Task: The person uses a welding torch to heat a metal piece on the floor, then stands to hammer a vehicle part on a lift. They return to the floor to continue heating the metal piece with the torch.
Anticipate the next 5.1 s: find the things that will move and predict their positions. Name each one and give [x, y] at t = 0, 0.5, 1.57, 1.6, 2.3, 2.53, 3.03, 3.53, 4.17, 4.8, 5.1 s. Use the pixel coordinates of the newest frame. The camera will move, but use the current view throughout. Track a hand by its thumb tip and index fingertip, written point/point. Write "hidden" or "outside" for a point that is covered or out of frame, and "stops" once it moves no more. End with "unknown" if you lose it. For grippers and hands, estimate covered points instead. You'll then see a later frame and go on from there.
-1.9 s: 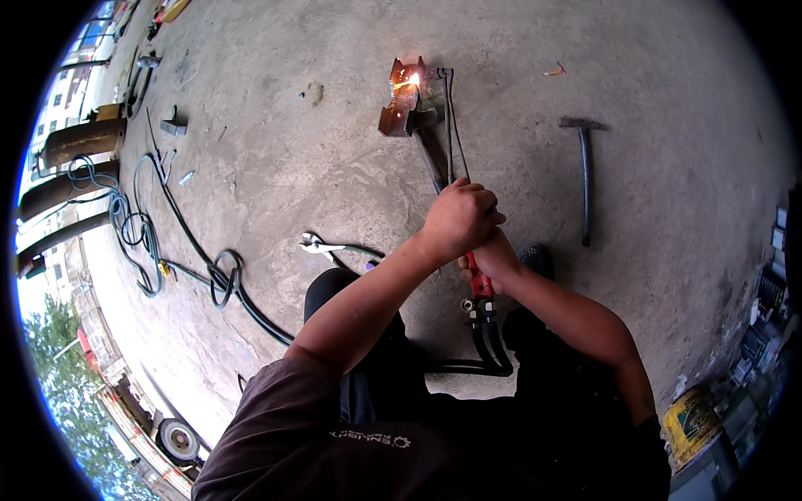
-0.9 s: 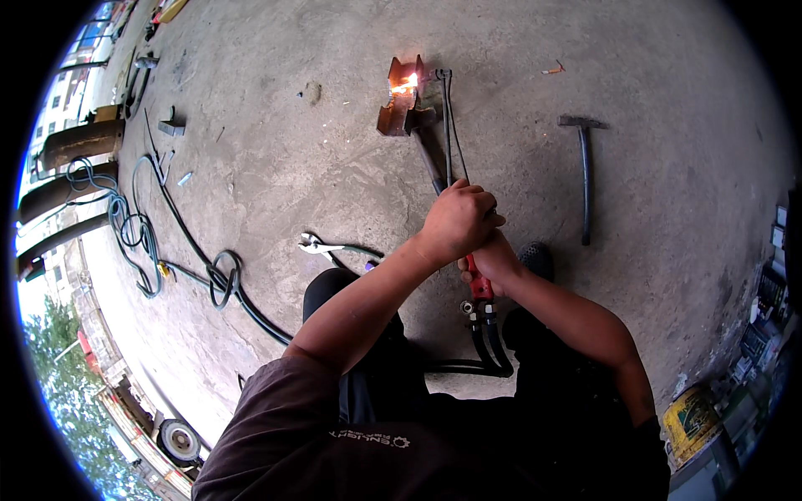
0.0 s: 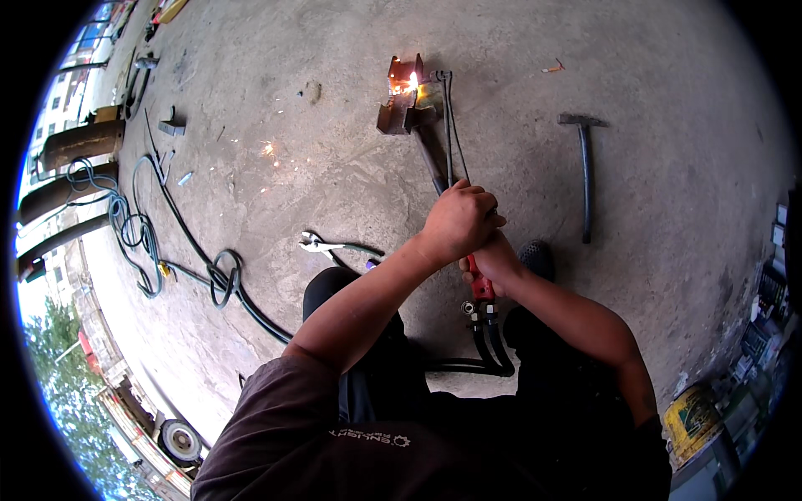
gas torch with red handle: [451, 177] [451, 176] [451, 172] [451, 172] [447, 173] [437, 164] stops
left hand: [499, 225]/[486, 217] [498, 222]/[487, 215] [498, 218]/[489, 210] [499, 218]/[489, 210] [495, 217]/[483, 210] [486, 207]/[471, 204] [483, 203]/[469, 200] [484, 202]/[469, 201] [480, 201]/[472, 202] [481, 201]/[471, 198] [480, 203]/[470, 194]
right hand: [463, 239]/[466, 248] [463, 238]/[465, 248] [461, 233]/[465, 244] [461, 233]/[465, 244] [459, 235]/[463, 244] [451, 226]/[454, 234] [450, 222]/[452, 232] [451, 222]/[452, 231] [453, 225]/[452, 234] [450, 223]/[450, 231] [447, 222]/[449, 229]

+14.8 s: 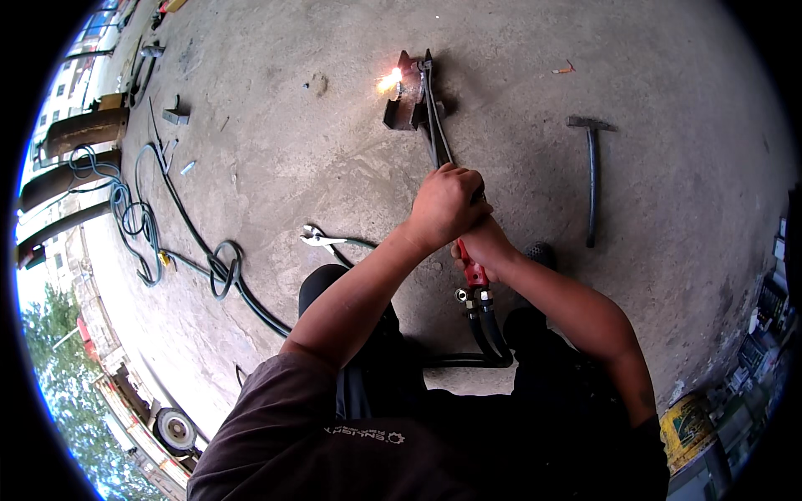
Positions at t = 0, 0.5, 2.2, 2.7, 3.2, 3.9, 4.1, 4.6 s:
gas torch with red handle: [441, 159] [440, 156] [437, 157] [437, 158] [440, 159] [440, 164] [442, 166] [475, 175]
left hand: [484, 209]/[470, 196] [482, 207]/[469, 192] [479, 205]/[465, 191] [481, 206]/[466, 191] [482, 208]/[466, 194] [481, 211]/[469, 200] [485, 213]/[473, 203] [522, 234]/[515, 221]
right hand: [452, 224]/[456, 231] [451, 221]/[454, 228] [450, 221]/[453, 228] [451, 219]/[453, 227] [451, 225]/[454, 230] [453, 229]/[455, 235] [453, 232]/[454, 238] [482, 247]/[482, 255]

